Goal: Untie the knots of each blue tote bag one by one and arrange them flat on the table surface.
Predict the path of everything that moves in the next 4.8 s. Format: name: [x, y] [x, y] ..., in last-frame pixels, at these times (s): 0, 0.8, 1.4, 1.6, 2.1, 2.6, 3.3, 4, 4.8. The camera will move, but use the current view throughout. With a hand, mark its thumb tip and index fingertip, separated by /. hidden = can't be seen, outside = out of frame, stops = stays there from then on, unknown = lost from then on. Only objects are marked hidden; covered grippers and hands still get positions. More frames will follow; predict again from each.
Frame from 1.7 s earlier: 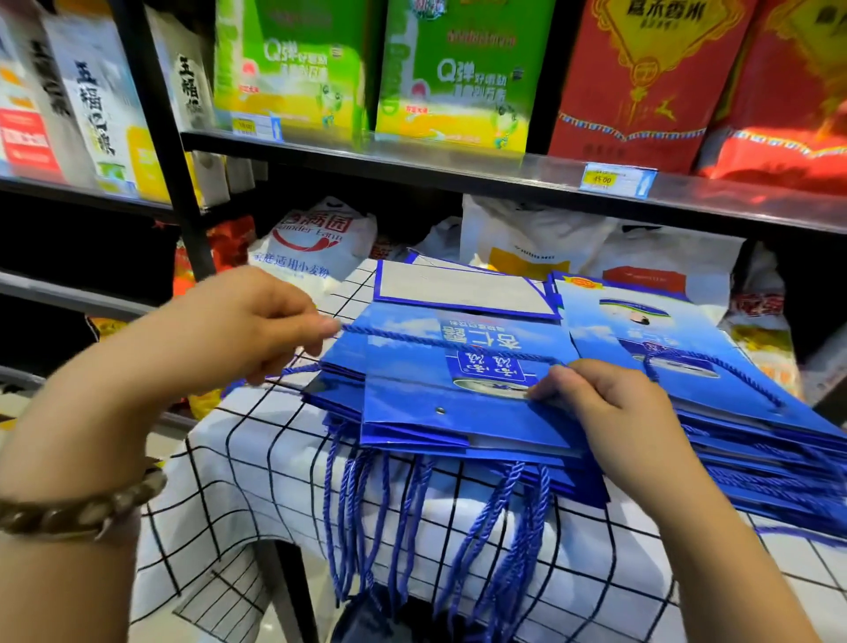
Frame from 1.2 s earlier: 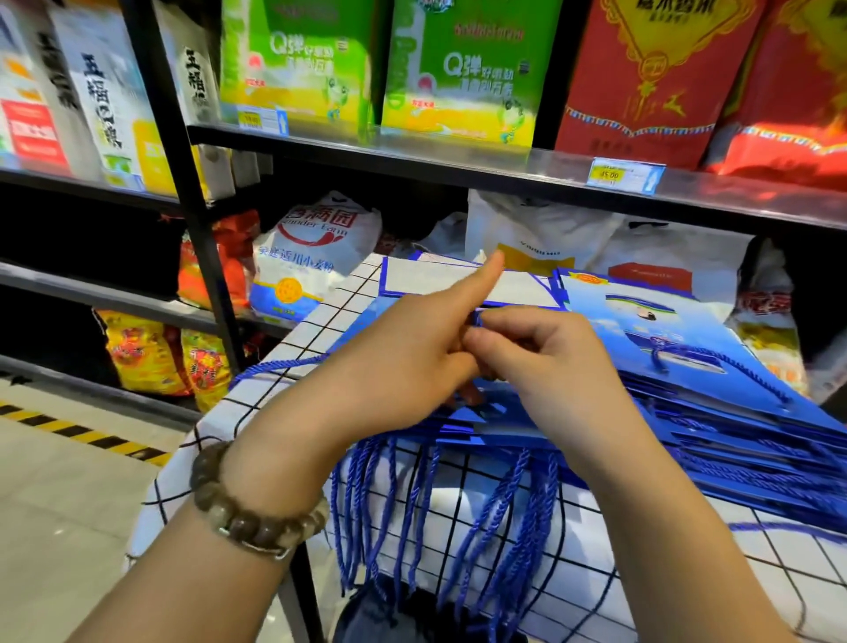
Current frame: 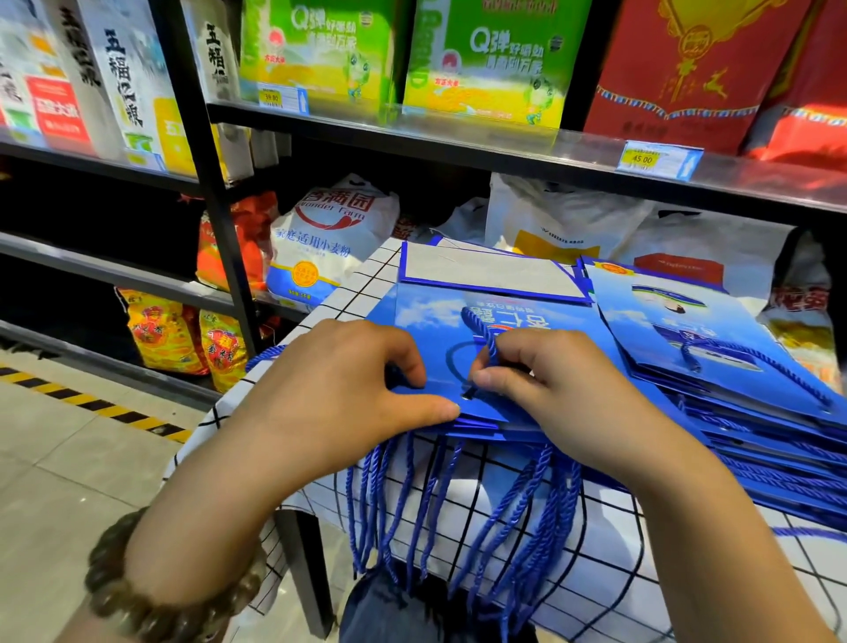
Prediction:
blue paper tote bag with rope handles: [490, 331] [499, 321] [498, 322] [494, 320] [493, 335] [472, 339] [744, 280] [697, 337] [702, 336]
left hand: [470, 408]/[426, 390] [444, 338]/[434, 332] [444, 360]/[421, 398] [483, 406]/[432, 376] [493, 457]/[454, 425] [396, 309]/[401, 283] [668, 265]/[655, 234] [691, 371]/[657, 352] [541, 379]/[516, 316]
right hand: [464, 365]/[477, 384] [438, 357]/[470, 375] [435, 342]/[466, 369] [454, 325]/[461, 359] [494, 445]/[460, 361] [488, 486]/[461, 412] [831, 305]/[830, 270] [656, 346]/[666, 319] [633, 322]/[615, 301]

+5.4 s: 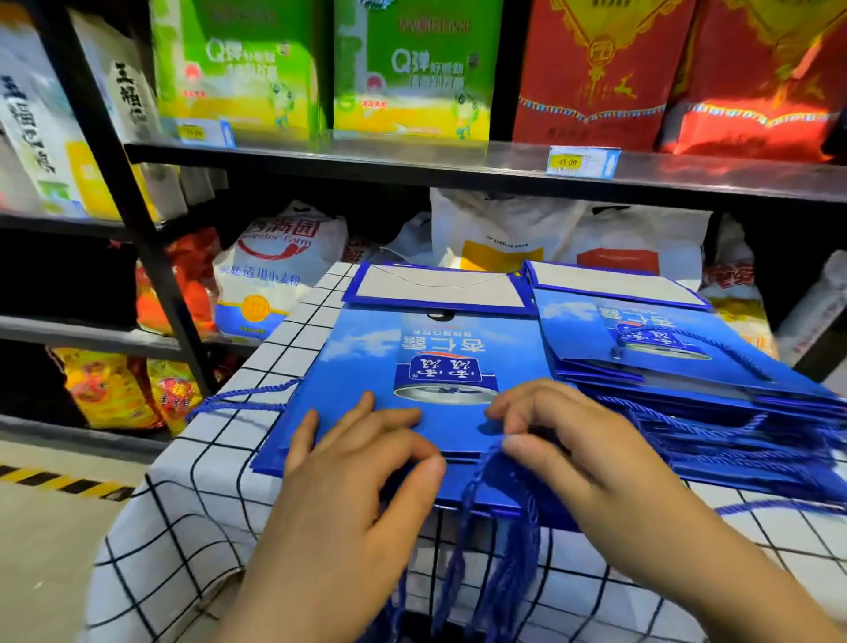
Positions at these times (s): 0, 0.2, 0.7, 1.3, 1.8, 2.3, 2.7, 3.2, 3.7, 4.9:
blue paper tote bag with rope handles: [441, 351] [435, 358] [447, 367] [460, 369] [445, 373] [449, 370] [446, 368] [442, 359] [442, 358] [442, 346]
left hand: [443, 479]/[459, 444] [475, 514]/[464, 477] [455, 419]/[437, 450] [371, 351]/[395, 260] [473, 394]/[513, 230] [423, 416]/[407, 369] [435, 442]/[419, 424] [417, 408]/[382, 439] [371, 447]/[375, 425] [381, 374]/[356, 340]
right hand: [494, 446]/[507, 460] [524, 382]/[520, 415] [572, 366]/[558, 393] [529, 380]/[518, 397] [413, 411]/[426, 397] [453, 401]/[454, 375] [435, 418]/[434, 393] [439, 403]/[384, 382] [439, 405]/[376, 382] [380, 386]/[377, 368]

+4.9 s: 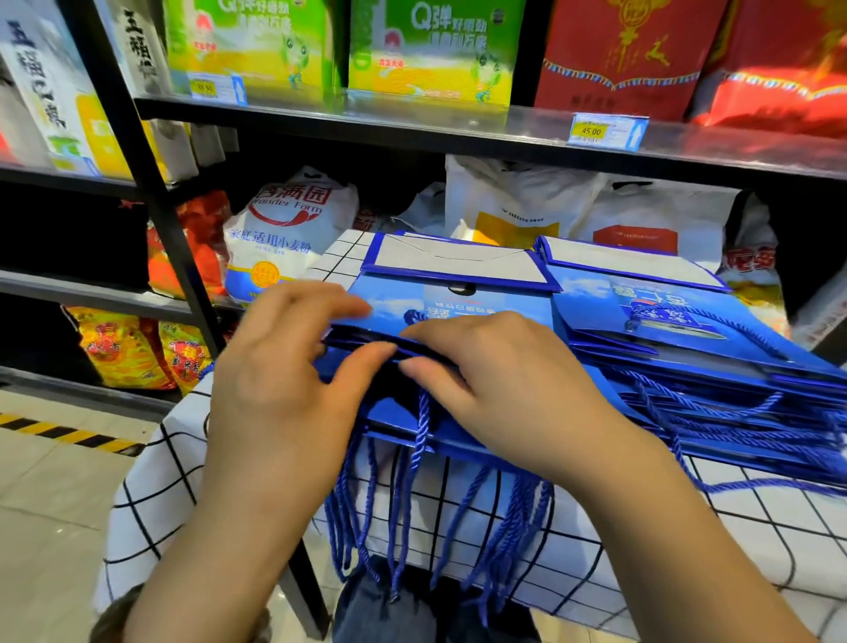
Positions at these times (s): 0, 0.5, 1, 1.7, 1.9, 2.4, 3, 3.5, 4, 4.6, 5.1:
blue paper tote bag with rope handles: [457, 308] [429, 254] [511, 223] [458, 316] [463, 316] [472, 318] [478, 319] [471, 322] [468, 318] [465, 316] [461, 316]
left hand: [394, 334]/[369, 300] [446, 322]/[367, 208] [501, 397]/[517, 278] [440, 427]/[424, 414] [384, 408]/[348, 406] [392, 291]/[371, 322] [468, 243]/[453, 269] [428, 422]/[409, 382] [417, 384]/[398, 396] [422, 340]/[399, 365] [393, 390]/[389, 412]
right hand: [392, 345]/[389, 330] [437, 259]/[420, 253] [605, 274]/[623, 270] [423, 405]/[404, 363] [428, 404]/[410, 368] [455, 365]/[454, 341] [455, 373]/[452, 366] [422, 361]/[429, 324] [409, 369]/[378, 331] [422, 365]/[370, 337] [432, 375]/[372, 375]

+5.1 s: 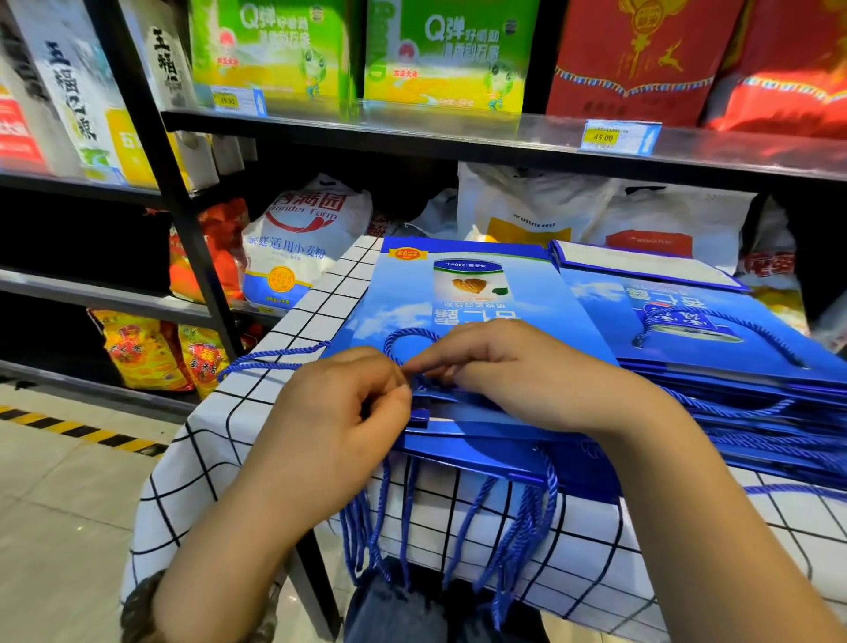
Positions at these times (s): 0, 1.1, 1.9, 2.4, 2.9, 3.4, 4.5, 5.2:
blue paper tote bag with rope handles: [474, 318] [463, 301] outside [696, 276] [683, 311] [655, 313] [674, 302] [674, 302]
blue paper tote bag with rope handles: hidden hidden [458, 347] [458, 347] [458, 347] [458, 347] [458, 347] [491, 351]
left hand: [409, 389]/[404, 410] [413, 359]/[417, 283] outside [616, 211]/[588, 165] [616, 245]/[587, 246] [666, 344]/[631, 318] [473, 395]/[493, 363] [431, 365]/[391, 409]
right hand: [446, 375]/[388, 374] [511, 324]/[510, 333] outside [736, 243]/[768, 236] [711, 286]/[738, 271] [641, 329]/[649, 308] [523, 501]/[505, 475] [604, 416]/[608, 425]

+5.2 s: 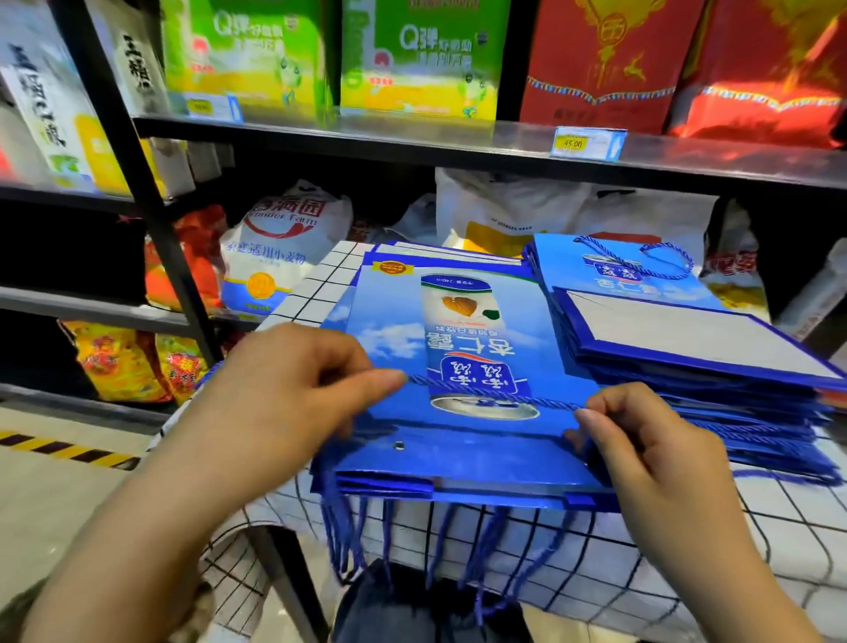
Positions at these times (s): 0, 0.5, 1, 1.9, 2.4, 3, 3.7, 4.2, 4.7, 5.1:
blue paper tote bag with rope handles: [470, 351] [472, 347] [472, 349] [465, 345] [461, 343] [460, 343] [461, 340] [458, 333] [502, 169] [451, 315]
left hand: [404, 363]/[366, 408] [418, 250]/[427, 260] [404, 372]/[404, 356] [391, 437]/[374, 425] [369, 393]/[347, 394] [354, 423]/[350, 437] [364, 445]/[357, 414] [320, 376]/[260, 327] [530, 364]/[483, 156] [464, 410]/[496, 323]
right hand: [573, 409]/[576, 417] [347, 450]/[364, 451] [416, 391]/[440, 424] [383, 379]/[407, 424] [402, 432]/[377, 435] [394, 408]/[362, 401] [386, 382]/[402, 397] [347, 387]/[345, 347] unknown

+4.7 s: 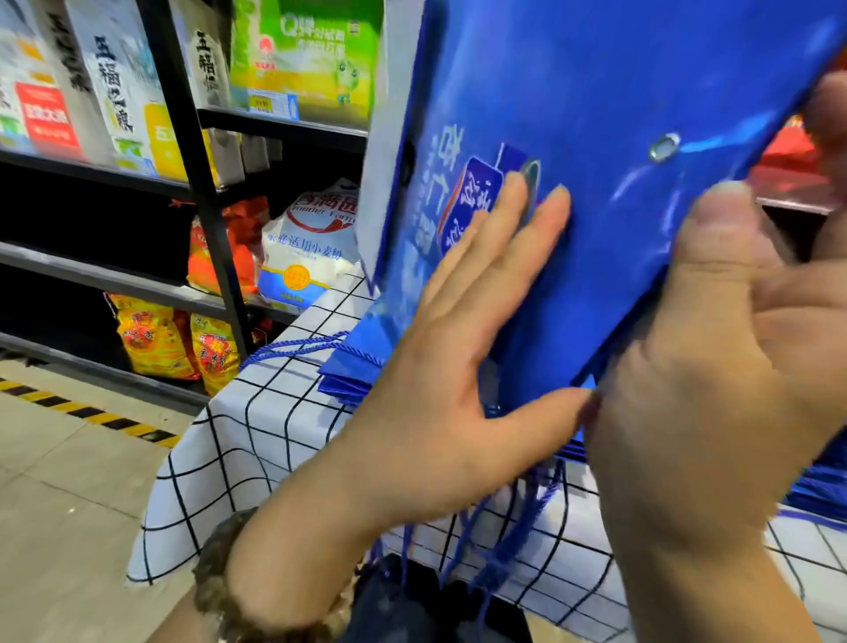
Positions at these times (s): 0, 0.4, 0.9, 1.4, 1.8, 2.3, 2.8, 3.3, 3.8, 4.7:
blue paper tote bag with rope handles: [556, 186] [485, 323] [479, 345] [484, 347] [488, 349] [503, 364] [504, 361] [498, 358] [498, 357] [486, 347]
left hand: [587, 379]/[561, 177] [503, 417]/[538, 336] [478, 463]/[500, 401] [347, 437]/[349, 414] [448, 427]/[454, 379] [549, 327]/[556, 287] [531, 325]/[546, 267] [607, 503]/[577, 483] [619, 483]/[589, 464] [547, 474]/[528, 462]

